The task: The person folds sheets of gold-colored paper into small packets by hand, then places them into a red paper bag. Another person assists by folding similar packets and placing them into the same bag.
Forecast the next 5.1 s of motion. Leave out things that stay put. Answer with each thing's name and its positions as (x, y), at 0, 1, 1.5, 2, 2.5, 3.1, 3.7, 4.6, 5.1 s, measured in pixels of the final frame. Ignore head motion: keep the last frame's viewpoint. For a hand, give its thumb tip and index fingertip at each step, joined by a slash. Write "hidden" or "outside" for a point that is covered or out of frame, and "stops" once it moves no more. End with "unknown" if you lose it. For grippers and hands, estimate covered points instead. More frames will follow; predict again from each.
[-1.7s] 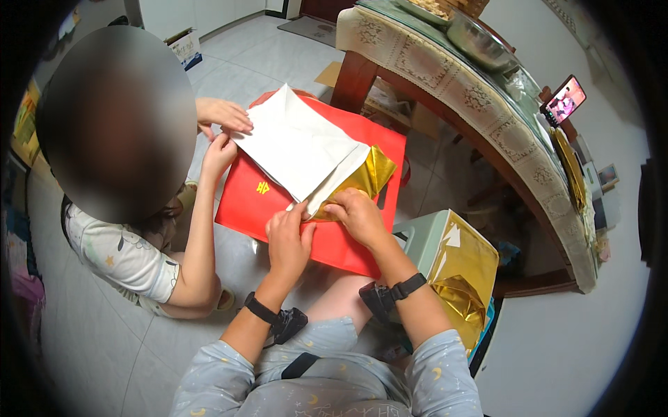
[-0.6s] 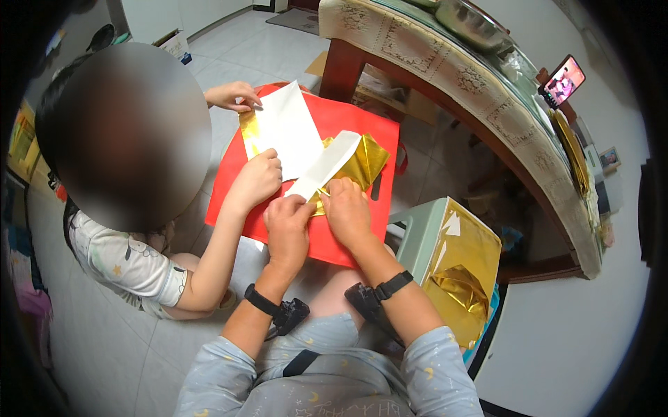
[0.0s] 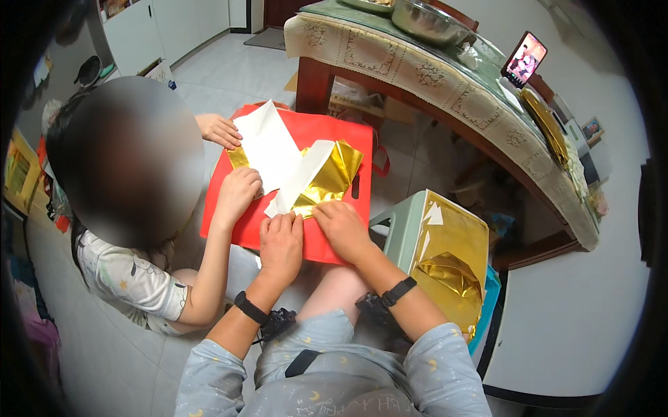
gold foil paper sheet with white backing: (315, 181) (328, 197) (329, 198) (341, 211) (349, 227) (330, 175) (442, 232) (411, 281) (399, 255)
left hand: (298, 232)/(297, 218) (291, 201)/(295, 196) (293, 206)/(298, 200) (306, 220)/(268, 176) (307, 226)/(276, 182) (300, 166)/(278, 136) (412, 210)/(404, 171) (382, 262)/(368, 224) (366, 222)/(357, 200)
right hand: (321, 224)/(315, 210) (367, 213)/(363, 193) (364, 219)/(371, 214) (379, 226)/(391, 215) (396, 257)/(413, 206) (369, 215)/(371, 207) (458, 279)/(464, 272) (427, 326)/(433, 319) (421, 308)/(427, 301)

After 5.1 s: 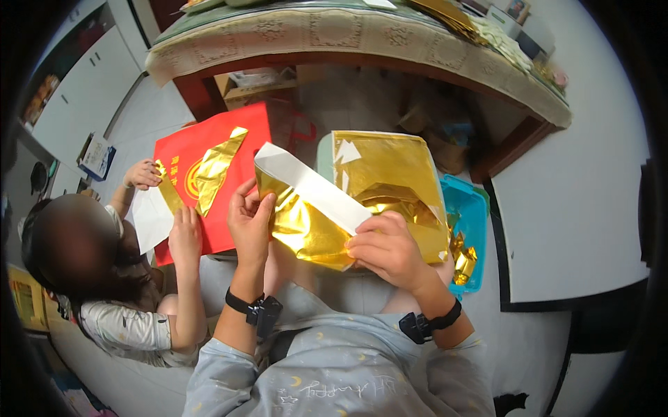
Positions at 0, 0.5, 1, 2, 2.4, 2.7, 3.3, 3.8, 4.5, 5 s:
gold foil paper sheet with white backing: (310, 212) (238, 171) (239, 174) (237, 176) (237, 175) (237, 175) (235, 176) (240, 178) (238, 175) (255, 175)
left hand: (269, 193)/(255, 177) (216, 161)/(210, 159) (232, 176)/(230, 181) (242, 199)/(229, 203) (243, 199)/(234, 194) (240, 199)/(234, 195) (241, 200)/(234, 196) (241, 201)/(233, 197) (243, 200)/(236, 195) (223, 182)/(199, 160)
right hand: (357, 258)/(356, 249) (263, 207)/(264, 199) (257, 207)/(264, 205) (258, 205)/(273, 201) (258, 203)/(277, 185) (259, 207)/(277, 189) (261, 193)/(267, 193) (244, 206)/(245, 208) (268, 191)/(265, 192) (290, 156)/(287, 153)

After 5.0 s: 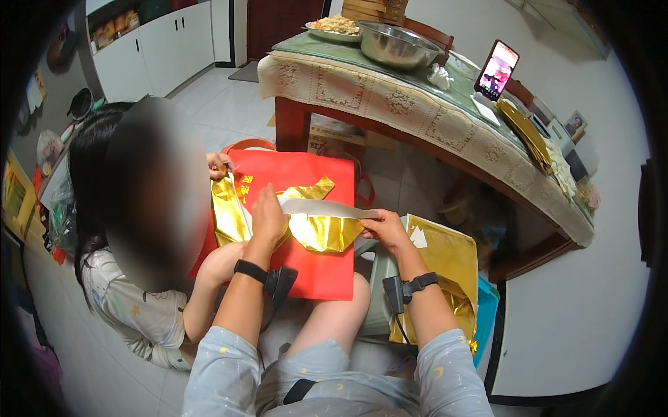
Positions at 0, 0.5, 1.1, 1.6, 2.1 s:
gold foil paper sheet with white backing: (324, 224) (351, 228) (359, 269) (364, 275) (366, 278)
left hand: (289, 218)/(273, 186) (308, 226)/(304, 210) (288, 266)/(304, 262) (288, 290)/(301, 286) (285, 296)/(296, 294)
right hand: (362, 220)/(359, 216) (396, 211)/(396, 208) (414, 249)/(411, 243) (425, 251)/(422, 245) (438, 250)/(435, 246)

